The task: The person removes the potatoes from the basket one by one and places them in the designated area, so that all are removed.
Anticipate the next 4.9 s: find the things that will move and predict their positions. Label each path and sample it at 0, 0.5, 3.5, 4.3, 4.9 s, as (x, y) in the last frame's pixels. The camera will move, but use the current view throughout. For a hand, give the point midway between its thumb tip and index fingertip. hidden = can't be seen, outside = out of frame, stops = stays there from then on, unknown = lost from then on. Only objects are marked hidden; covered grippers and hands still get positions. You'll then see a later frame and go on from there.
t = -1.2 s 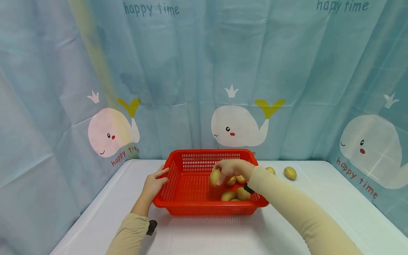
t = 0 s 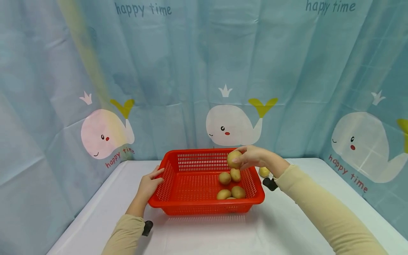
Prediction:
large yellow potato: (235, 159) (252, 156) (300, 166) (300, 170) (302, 171)
right hand: (229, 159) (246, 154) (303, 164) (301, 169) (309, 172)

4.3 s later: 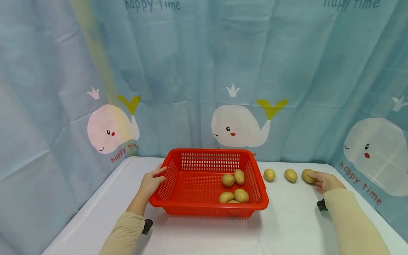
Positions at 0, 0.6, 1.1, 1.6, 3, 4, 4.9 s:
right hand: (309, 174) (318, 179) unknown

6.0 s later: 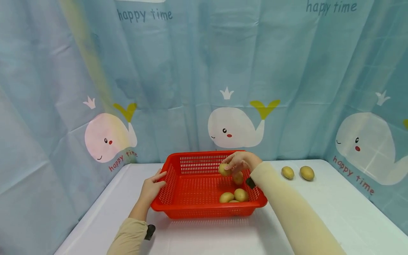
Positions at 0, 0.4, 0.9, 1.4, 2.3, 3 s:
yellow potato: (225, 169) (228, 161) (236, 160) (241, 160) (258, 158) (276, 156)
right hand: (219, 168) (224, 160) (231, 158) (237, 158) (255, 156) (274, 152)

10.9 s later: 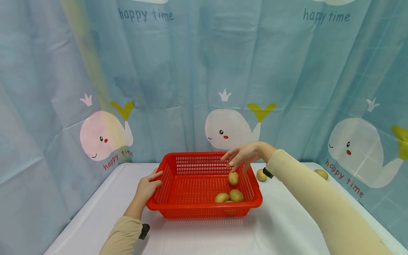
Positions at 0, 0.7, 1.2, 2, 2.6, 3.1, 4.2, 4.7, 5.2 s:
oval yellow potato: (222, 198) (222, 198) (222, 198) (221, 198) (220, 178) (224, 170) (251, 166) (261, 168) (270, 172)
right hand: (222, 165) (211, 184) (212, 197) (214, 199) (214, 179) (219, 170) (247, 168) (257, 169) (265, 173)

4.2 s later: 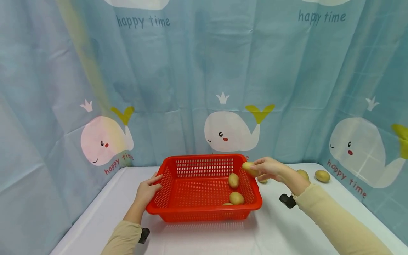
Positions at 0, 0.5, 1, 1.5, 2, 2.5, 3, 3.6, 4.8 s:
oval yellow potato: (250, 168) (260, 169) (269, 173) (272, 180) (272, 190) (272, 194) (271, 197) stops
right hand: (246, 169) (256, 170) (264, 174) (268, 182) (269, 192) (267, 197) (266, 197) (267, 198) (268, 181)

